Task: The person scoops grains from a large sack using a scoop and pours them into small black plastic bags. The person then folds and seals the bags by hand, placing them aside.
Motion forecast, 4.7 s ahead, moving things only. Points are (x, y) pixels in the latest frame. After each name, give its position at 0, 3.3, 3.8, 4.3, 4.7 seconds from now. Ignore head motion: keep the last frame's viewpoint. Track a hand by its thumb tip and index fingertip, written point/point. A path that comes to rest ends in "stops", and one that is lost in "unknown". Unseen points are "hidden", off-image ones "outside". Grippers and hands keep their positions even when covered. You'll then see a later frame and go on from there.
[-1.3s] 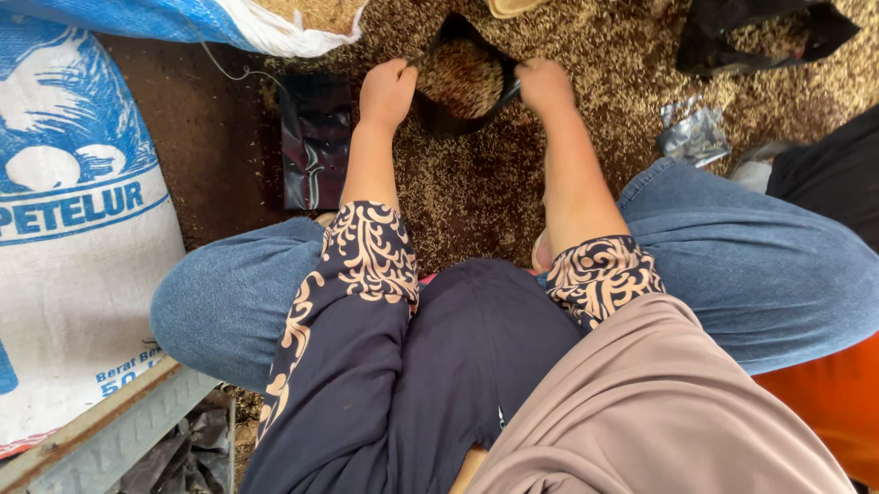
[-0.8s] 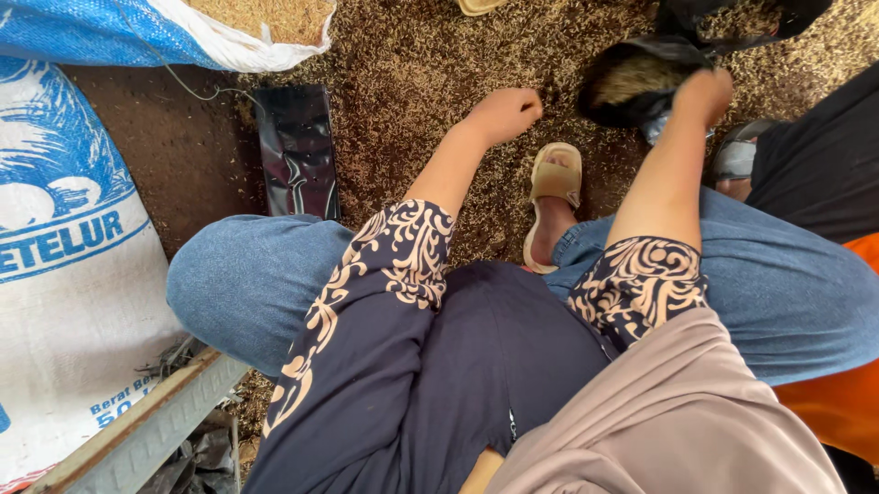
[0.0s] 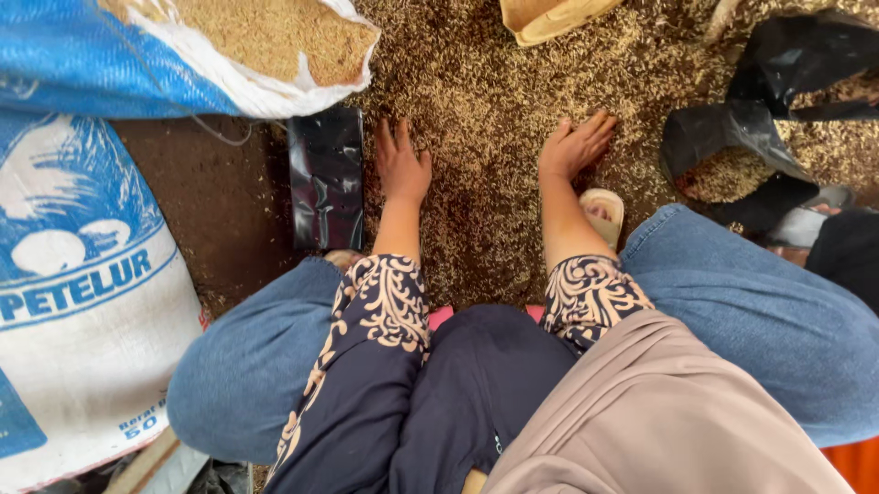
yellow plastic scoop: (554, 16) hidden (473, 51) (510, 56) (508, 69)
left hand: (427, 152)/(400, 118) (411, 85)/(376, 77) (438, 80)/(418, 62) (389, 169)/(370, 145) (356, 223)/(334, 212)

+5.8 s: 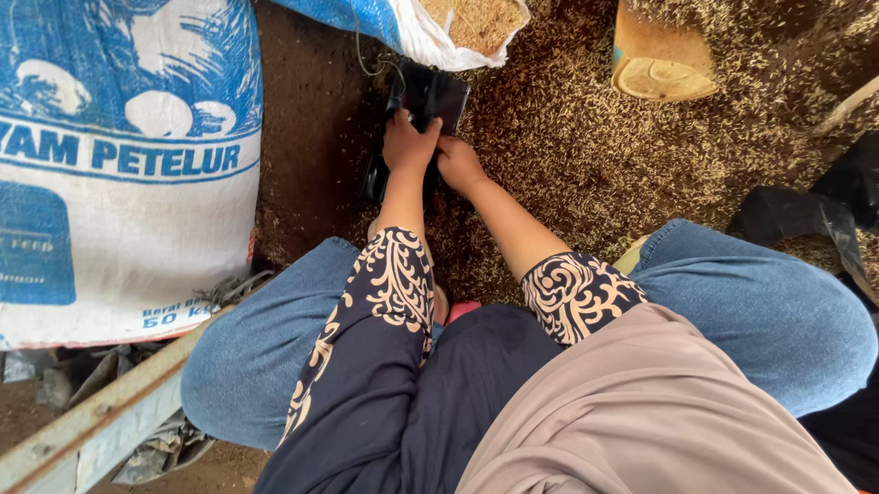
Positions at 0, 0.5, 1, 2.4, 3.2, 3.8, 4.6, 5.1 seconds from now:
black plastic bag: (423, 110) (429, 124) (423, 140) (525, 126) (520, 105) (548, 87) (559, 81) (530, 80)
left hand: (436, 124)/(405, 116) (405, 108)/(403, 111) (406, 110)/(389, 103) (520, 126)/(510, 133) (510, 95)/(523, 133) (557, 166)/(559, 155) (553, 122)/(558, 106) (543, 116)/(547, 115)
right hand: (442, 157)/(428, 144) (451, 148)/(438, 111) (450, 149)/(434, 111) (569, 114)/(570, 113) (571, 164)/(549, 163) (582, 109)/(585, 111) (566, 119)/(567, 115) (549, 120)/(556, 124)

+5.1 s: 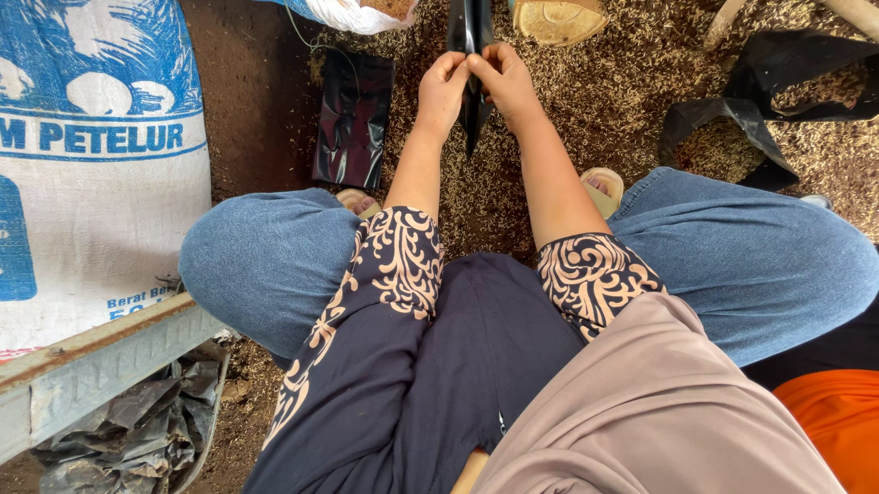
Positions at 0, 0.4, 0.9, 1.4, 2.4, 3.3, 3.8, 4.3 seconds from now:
black plastic bag: (471, 62) (478, 54) (488, 40) (481, 46) (479, 90) (460, 79) (482, 73) (464, 80)
left hand: (469, 60)/(474, 61) (440, 58)/(440, 65) (465, 78)/(460, 76) (451, 78)/(441, 78) (455, 52)/(447, 47) (441, 47)/(440, 36) (442, 95)/(429, 34) (434, 80)/(429, 65)
right hand: (473, 60)/(482, 66) (515, 49)/(516, 60) (490, 59)/(498, 63) (502, 80)/(510, 70) (502, 35)/(510, 45) (471, 54)/(494, 8) (537, 51)/(537, 44) (476, 75)/(501, 54)

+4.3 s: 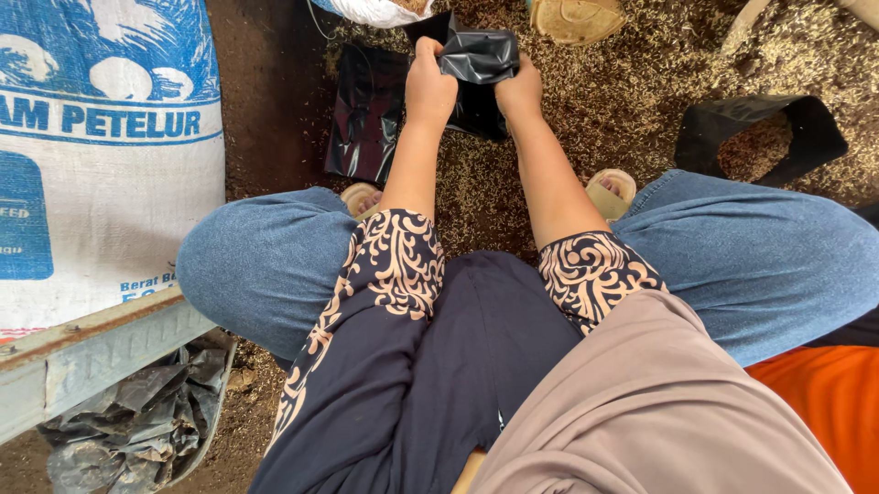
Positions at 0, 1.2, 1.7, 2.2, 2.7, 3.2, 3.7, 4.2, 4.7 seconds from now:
yellow plastic scoop: (577, 16) (577, 16) outside outside outside (615, 4) (586, 26) (582, 35) (604, 23)
black plastic bag: (475, 71) (451, 96) (434, 55) (445, 19) (445, 19) (445, 19) (445, 19) (419, 39) (483, 51)
left hand: (445, 70)/(440, 55) (404, 72)/(403, 63) (413, 68)/(373, 21) (563, 97)/(564, 71) (514, 39)/(479, 12) (499, 17)/(465, 6) (560, 35)/(531, 18) (451, 67)/(468, 29) outside
right hand: (487, 67)/(513, 45) (455, 114)/(441, 94) (584, 1)/(581, 21) (607, 4)/(649, 17) (612, 12)/(628, 4) (636, 46)/outside (585, 35)/(604, 33) (587, 39)/(596, 41) (639, 2)/(641, 19)

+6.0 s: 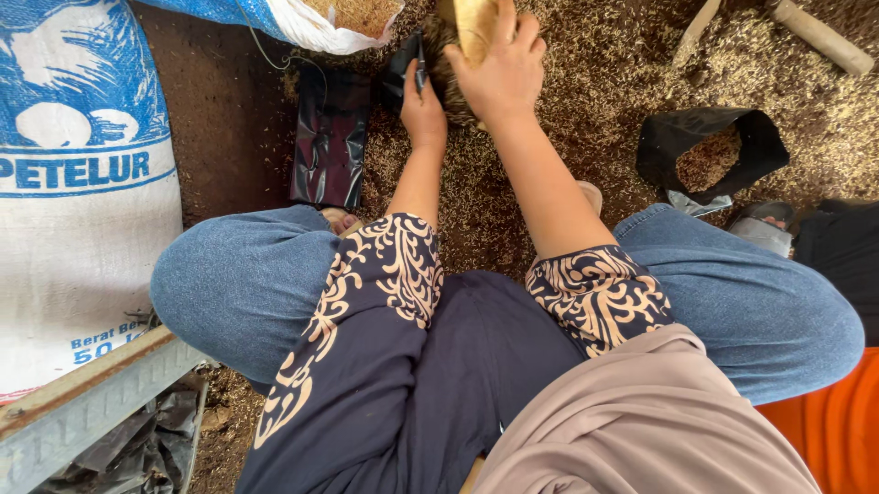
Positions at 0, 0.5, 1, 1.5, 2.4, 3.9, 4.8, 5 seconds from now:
yellow plastic scoop: (472, 27) (560, 66) (556, 117) (539, 104) (484, 57) (563, 40) stops
black plastic bag: (419, 75) (410, 90) (418, 87) (418, 87) (404, 90) (440, 93) (480, 92) (485, 99)
left hand: (425, 73)/(413, 57) (407, 135)/(365, 120) (472, 130)/(425, 133) (518, 106)/(477, 101) (398, 74)/(387, 72) (377, 65)/(375, 79) (428, 87)/(424, 81) (437, 113)/(433, 112)
right hand: (455, 53)/outside (584, 50)/(630, 4) (580, 120)/(600, 92) (549, 110)/(572, 87) (507, 55)/(533, 26) (501, 59)/(496, 52) (479, 79)/(484, 79) (491, 86)/(507, 92)

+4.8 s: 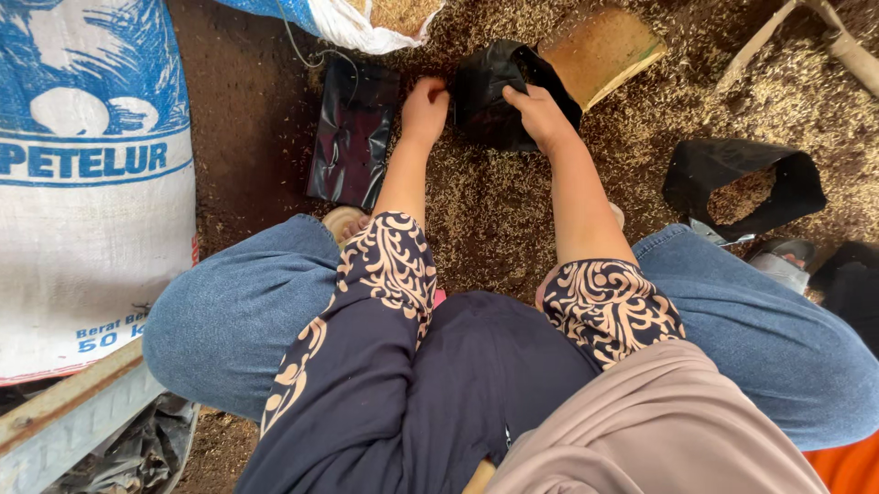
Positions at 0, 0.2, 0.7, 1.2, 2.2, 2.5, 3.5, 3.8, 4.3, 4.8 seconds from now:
black plastic bag: (503, 96) (505, 102) (486, 108) (503, 101) (508, 91) (516, 83) (509, 89) (497, 97) (526, 114) (544, 105)
left hand: (448, 87)/(444, 79) (454, 113)/(449, 110) (455, 79)/(443, 95) (475, 117)/(474, 107) (471, 89)/(455, 95) (486, 69)/(467, 51) (471, 130)/(459, 110) (474, 83)/(459, 33) (534, 140)/(537, 137) (543, 43)/(523, 63)
right hand: (505, 85)/(509, 83) (517, 92)/(530, 98) (529, 91)/(505, 86) (484, 134)/(480, 109) (482, 138)/(469, 113) (486, 113)/(484, 98) (533, 47)/(541, 37) (507, 90)/(496, 86) (511, 151)/(511, 132) (510, 131)/(515, 97)

